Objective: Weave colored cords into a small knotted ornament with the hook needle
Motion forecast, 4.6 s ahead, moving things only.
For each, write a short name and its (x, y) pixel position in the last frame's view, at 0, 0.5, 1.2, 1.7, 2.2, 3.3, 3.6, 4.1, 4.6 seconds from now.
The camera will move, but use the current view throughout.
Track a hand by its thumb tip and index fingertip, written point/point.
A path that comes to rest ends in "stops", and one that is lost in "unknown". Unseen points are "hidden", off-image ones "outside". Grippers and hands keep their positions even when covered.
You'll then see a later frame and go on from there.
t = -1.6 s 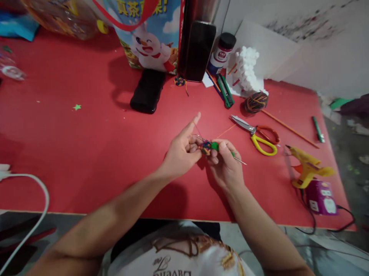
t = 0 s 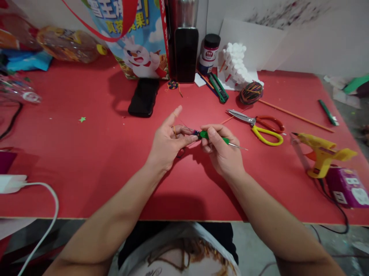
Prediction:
green-handled crochet hook: (214, 138) (213, 139) (228, 133) (221, 137) (217, 139) (216, 138) (215, 136) (216, 137) (217, 141)
multicolored knotted cord ornament: (196, 136) (193, 134) (206, 134) (199, 135) (198, 137) (199, 139) (201, 137) (199, 137) (197, 138)
left hand: (200, 137)/(180, 107) (200, 135)/(179, 98) (183, 117)/(198, 137) (190, 122)/(200, 128) (201, 136)/(198, 127) (202, 139)/(197, 120) (204, 140)/(198, 122) (202, 137)/(197, 122) (202, 137)/(193, 118)
right hand: (209, 128)/(203, 128) (201, 135)/(199, 129) (215, 128)/(214, 126) (208, 130)/(205, 127) (207, 132)/(202, 130) (214, 129)/(204, 131) (213, 126)/(206, 127) (213, 129)/(204, 129) (210, 132)/(202, 130)

